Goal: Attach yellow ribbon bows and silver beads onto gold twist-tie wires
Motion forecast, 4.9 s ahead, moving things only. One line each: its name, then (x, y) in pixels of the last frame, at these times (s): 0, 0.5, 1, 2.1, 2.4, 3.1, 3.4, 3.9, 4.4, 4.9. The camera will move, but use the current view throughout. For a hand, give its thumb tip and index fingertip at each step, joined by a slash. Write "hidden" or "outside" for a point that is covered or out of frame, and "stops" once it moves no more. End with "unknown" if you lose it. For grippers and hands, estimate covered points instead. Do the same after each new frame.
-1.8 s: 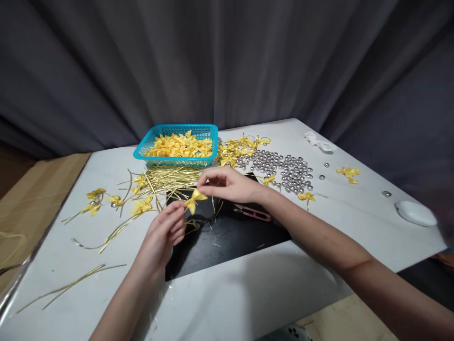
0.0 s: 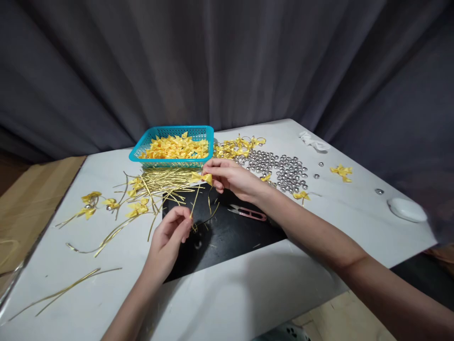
yellow ribbon bow: (203, 178) (210, 169) (202, 182) (214, 169) (208, 190) (209, 198) (206, 211) (194, 216) (183, 218) (185, 222)
gold thread with needle: (195, 201) (194, 203) (202, 208) (187, 201) (199, 212) (207, 212) (212, 188) (219, 178) (215, 183) (216, 188)
left hand: (187, 215)/(186, 221) (184, 223)/(182, 230) (190, 238)/(190, 223) (154, 238)/(150, 256) (157, 253)/(152, 262) (204, 196)/(203, 204) (205, 207)/(202, 217) (194, 213)/(190, 222) (181, 213)/(177, 224) (187, 218)/(177, 228)
right hand: (199, 170)/(203, 172) (206, 163)/(210, 164) (202, 172)/(206, 177) (212, 160)/(216, 164) (207, 181)/(209, 186) (211, 192)/(210, 195) (216, 173)/(215, 179) (251, 136)/(243, 139) (244, 157)/(235, 153) (244, 162)/(236, 162)

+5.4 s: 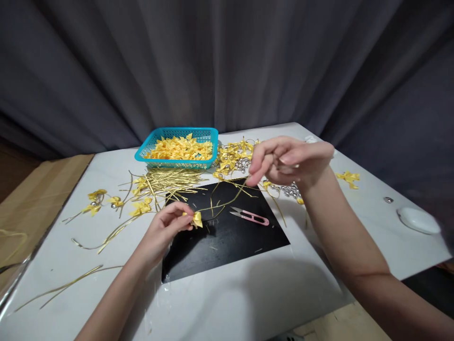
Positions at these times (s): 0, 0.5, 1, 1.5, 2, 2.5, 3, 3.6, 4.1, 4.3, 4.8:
yellow ribbon bow: (194, 219) (201, 218) (200, 214) (198, 220) (199, 220) (200, 231) (193, 221) (207, 242) (196, 259) (196, 259) hidden
gold thread with needle: (233, 199) (239, 165) (243, 167) (240, 170) (236, 174) (233, 183) (244, 186) (223, 193) (220, 215) (225, 205) (225, 207)
left hand: (192, 215)/(187, 215) (198, 220)/(199, 212) (195, 217)/(191, 213) (189, 216)/(191, 212) (189, 223)/(185, 226) (190, 224)/(186, 226) (196, 227)/(183, 219) (205, 250)/(213, 224) (210, 237)/(214, 212) (227, 206)/(229, 210) (226, 211)/(226, 220)
right hand: (273, 165)/(249, 172) (272, 123)/(266, 126) (293, 105)/(276, 112) (277, 107)/(266, 112) (263, 118)/(253, 121) (257, 124)/(249, 128) (291, 127)/(279, 138) (228, 149)/(221, 152) (220, 194)/(217, 196) (222, 203)/(217, 206) (245, 176)/(239, 173)

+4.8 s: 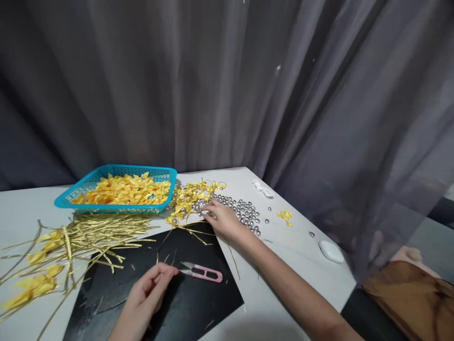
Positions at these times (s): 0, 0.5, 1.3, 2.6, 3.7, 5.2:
yellow ribbon bow: hidden hidden hidden (149, 295) (163, 295) (146, 306)
gold thread with needle: (172, 263) (177, 262) (178, 273) (192, 236) (179, 274) (171, 269)
silver bead: hidden (204, 209) (182, 260) (158, 275) (165, 305) (130, 313)
left hand: (170, 270)/(173, 281) (176, 273)/(175, 287) (173, 282)/(169, 301) (147, 279)/(151, 289) (158, 309)/(171, 278) (141, 296)/(144, 300)
right hand: (199, 219)/(194, 217) (200, 212)/(199, 213) (180, 261)/(183, 258) (232, 192)/(231, 196) (218, 224)/(204, 223) (187, 231)/(188, 235)

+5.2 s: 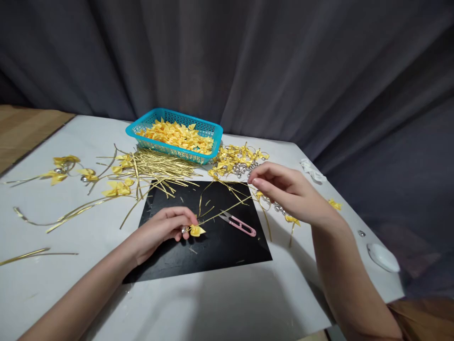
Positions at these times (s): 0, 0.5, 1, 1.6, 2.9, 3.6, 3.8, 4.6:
yellow ribbon bow: (195, 230) (202, 220) (188, 222) (204, 235) (209, 224) (211, 222) (201, 213) (207, 215)
gold thread with needle: (227, 209) (227, 203) (233, 203) (254, 213) (254, 218) (238, 226) (256, 214) (217, 220)
silver bead: (185, 230) (191, 219) (194, 219) (209, 238) (210, 230) (208, 228) (202, 219) hidden
left hand: (194, 222)/(195, 226) (191, 219)/(196, 213) (189, 219)/(185, 218) (203, 238)/(207, 229) (202, 223)/(203, 223) (204, 220)/(203, 220) (198, 212)/(195, 211) (201, 218)/(195, 223)
right hand: (250, 181)/(247, 186) (239, 178)/(238, 184) (268, 176)/(265, 177) (302, 178)/(297, 181) (296, 177)/(290, 180) (268, 203)/(266, 206) (313, 191)/(310, 195) (229, 225)/(220, 227)

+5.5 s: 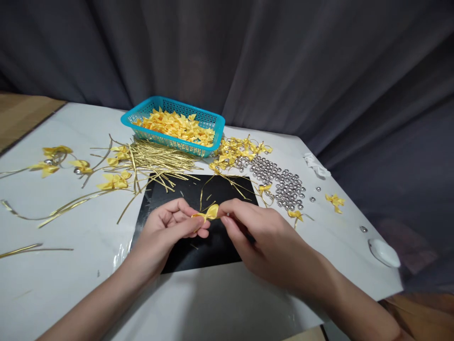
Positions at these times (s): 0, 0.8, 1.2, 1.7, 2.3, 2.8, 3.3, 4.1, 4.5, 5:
yellow ribbon bow: (209, 213) (209, 213) (202, 205) (207, 212) (210, 215) (209, 211) (210, 212) (202, 213) (203, 215) (208, 218)
gold thread with needle: (220, 217) (217, 217) (206, 213) (202, 196) (202, 197) (202, 200) (201, 203) (200, 198) stops
left hand: (204, 218)/(191, 224) (204, 219)/(197, 222) (189, 231)/(197, 227) (194, 264)/(214, 233) (185, 258)/(211, 236) (188, 245)/(206, 231) (193, 236)/(202, 230) (191, 217)/(190, 221) (193, 222)/(193, 225) (197, 230)/(199, 235)
right hand: (226, 222)/(214, 225) (228, 227)/(216, 229) (214, 220)/(204, 218) (211, 226)/(202, 227) (209, 230)/(204, 230) (203, 215)/(201, 221) (200, 215)/(197, 221) (198, 220)/(194, 215) (204, 215)/(200, 219) (202, 213)/(196, 218)

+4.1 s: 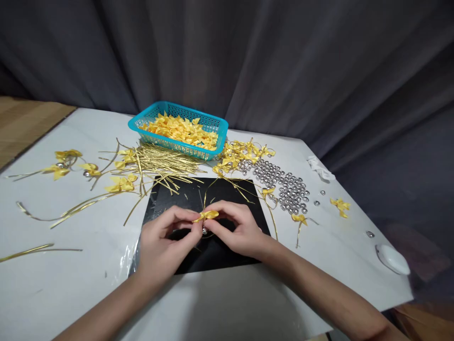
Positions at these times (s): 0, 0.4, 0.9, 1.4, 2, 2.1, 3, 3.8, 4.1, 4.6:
yellow ribbon bow: (206, 216) (208, 218) (212, 221) (215, 226) (212, 217) (211, 215) (213, 218) (204, 213) (204, 212) (203, 209)
gold thread with needle: (205, 202) (205, 203) (206, 201) (227, 208) (250, 207) (250, 210) (245, 216) (218, 232) (217, 232) (242, 213)
silver bead: (204, 230) (208, 227) hidden hidden hidden hidden (214, 221) (206, 219) stops
left hand: (196, 220)/(195, 224) (198, 225)/(198, 228) (201, 233)/(204, 239) (208, 239)/(206, 248) (202, 232)/(203, 234) (201, 233)/(202, 235) (210, 218)/(202, 217) (201, 216)/(189, 222) (200, 214)/(186, 222) (196, 213)/(185, 221)
right hand: (203, 223)/(199, 218) (209, 218)/(205, 222) (207, 216)/(201, 221) (231, 189)/(229, 190) (294, 164)/(300, 163) (296, 170)/(303, 164) (250, 183)/(252, 189) (203, 213)/(210, 224) (204, 213)/(208, 223) (293, 168)/(290, 203)

